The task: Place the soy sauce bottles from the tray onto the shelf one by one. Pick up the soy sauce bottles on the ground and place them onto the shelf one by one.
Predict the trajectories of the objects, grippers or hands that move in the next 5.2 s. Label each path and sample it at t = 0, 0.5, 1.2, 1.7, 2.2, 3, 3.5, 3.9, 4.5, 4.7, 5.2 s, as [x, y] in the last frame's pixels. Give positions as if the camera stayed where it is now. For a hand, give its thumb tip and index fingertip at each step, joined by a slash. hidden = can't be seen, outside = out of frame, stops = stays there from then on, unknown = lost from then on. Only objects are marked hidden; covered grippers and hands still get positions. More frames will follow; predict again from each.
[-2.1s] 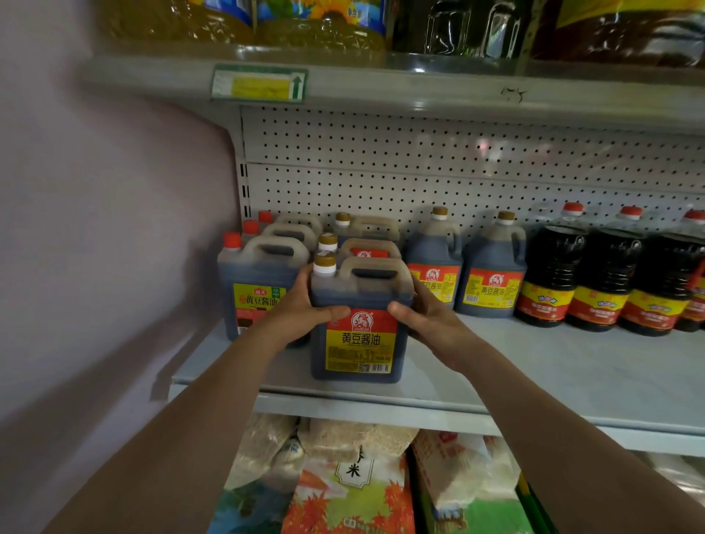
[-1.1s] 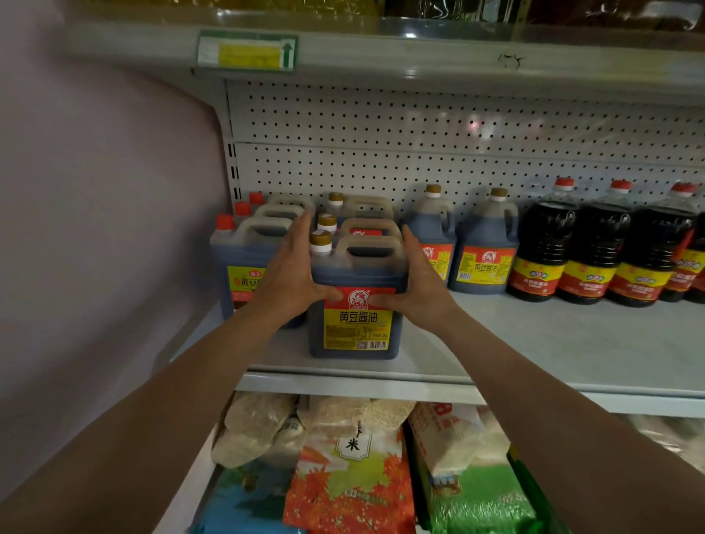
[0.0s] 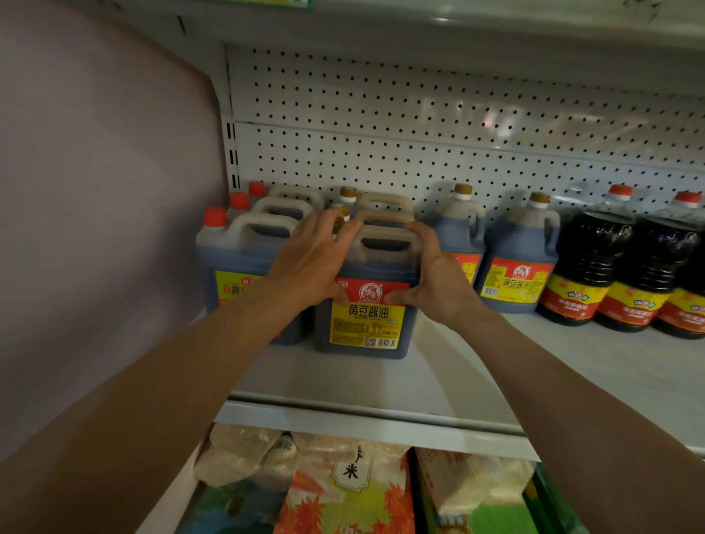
large square soy sauce jug with gold cap: [367, 295] [365, 280] stops
left hand: [349, 306]/[355, 216] [348, 288]/[354, 204] [340, 332]/[316, 252] [479, 514]/[449, 448] outside outside outside outside outside outside outside
right hand: [382, 299]/[406, 227] [380, 285]/[401, 214] [409, 311]/[455, 249] [569, 528]/[591, 483] outside outside outside outside outside outside outside

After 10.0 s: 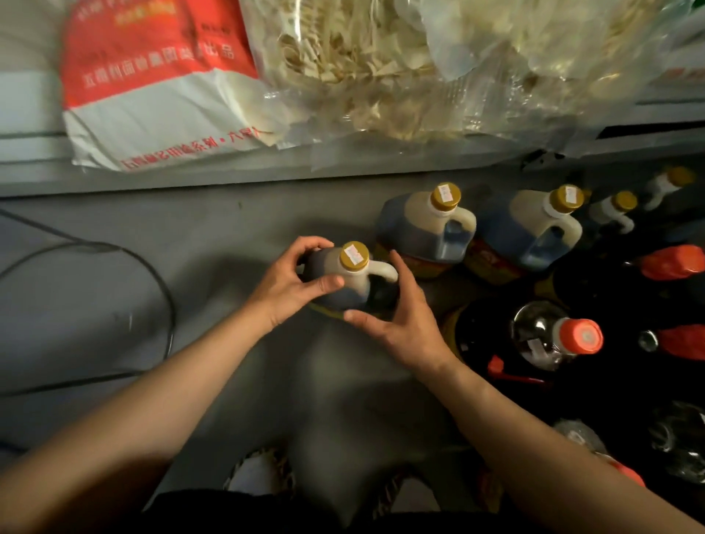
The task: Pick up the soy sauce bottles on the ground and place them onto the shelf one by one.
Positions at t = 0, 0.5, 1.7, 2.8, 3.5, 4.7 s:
left hand: [348, 278]/[336, 248] [346, 250]/[335, 231] unknown
right hand: [345, 312]/[391, 255] [355, 301]/[393, 258] unknown

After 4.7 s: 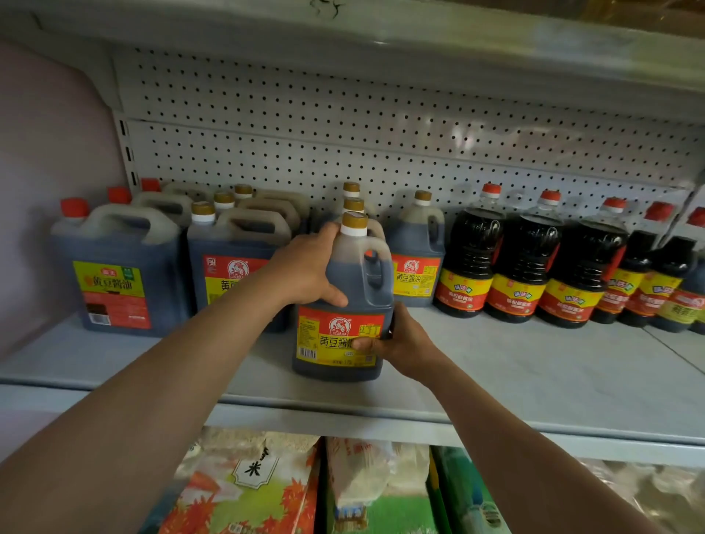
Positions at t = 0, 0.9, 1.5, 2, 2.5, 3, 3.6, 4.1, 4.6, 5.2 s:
gold-capped soy sauce bottle with side handle: [344, 303] [339, 283] [328, 276] stops
left hand: [348, 305]/[340, 233] [340, 284]/[334, 217] [425, 375]/[393, 319] outside outside outside outside outside outside outside
right hand: [351, 345]/[370, 312] [344, 327]/[364, 301] [488, 398]/[508, 360] outside outside outside outside outside outside outside

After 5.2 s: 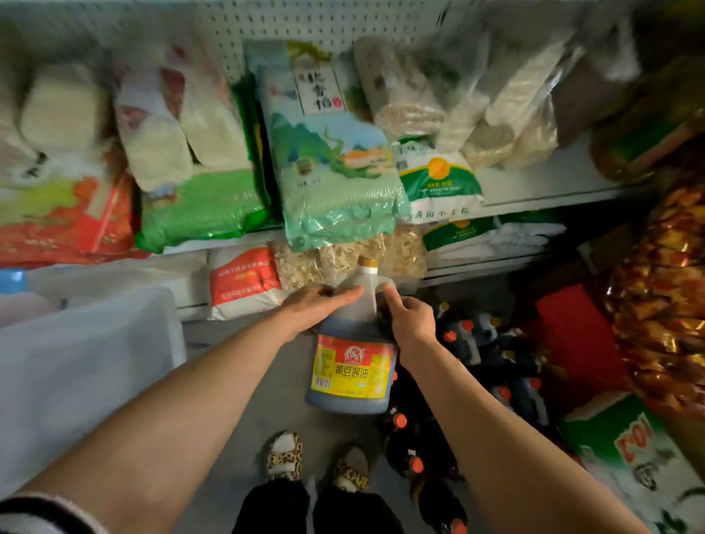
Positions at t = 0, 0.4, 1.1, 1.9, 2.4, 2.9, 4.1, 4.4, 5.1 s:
gold-capped soy sauce bottle with side handle: [355, 341] [299, 106] outside outside outside outside stops
left hand: [365, 284]/[349, 296] outside/[280, 30] outside outside outside outside [382, 303]/[367, 283] [386, 324]/[375, 310] [383, 336]/[389, 310]
right hand: [383, 282]/[378, 307] outside/[352, 42] outside outside outside outside [436, 311]/[450, 308] [415, 333]/[424, 332] [402, 324]/[408, 325]

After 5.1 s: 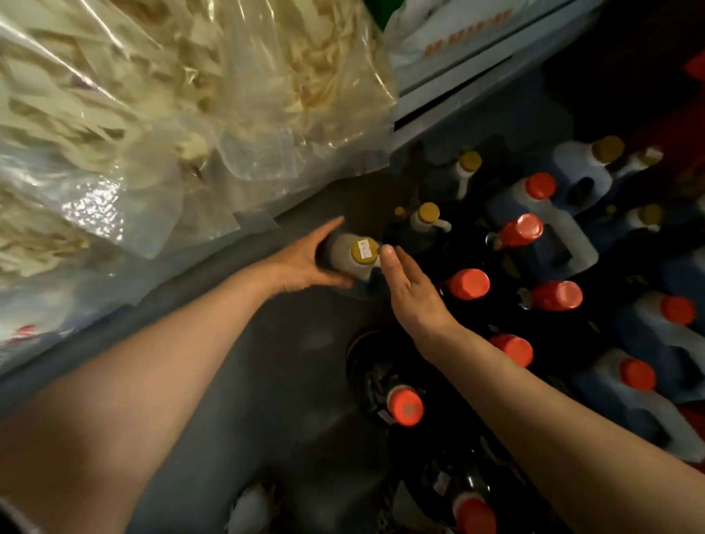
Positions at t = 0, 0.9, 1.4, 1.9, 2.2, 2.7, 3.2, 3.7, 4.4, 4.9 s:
gold-capped soy sauce bottle with side handle: [355, 261] [309, 271] hidden hidden hidden hidden hidden hidden hidden hidden
left hand: [351, 289]/[345, 223] [309, 267]/[293, 236] unknown
right hand: [384, 246]/[399, 241] [338, 239]/[331, 247] unknown

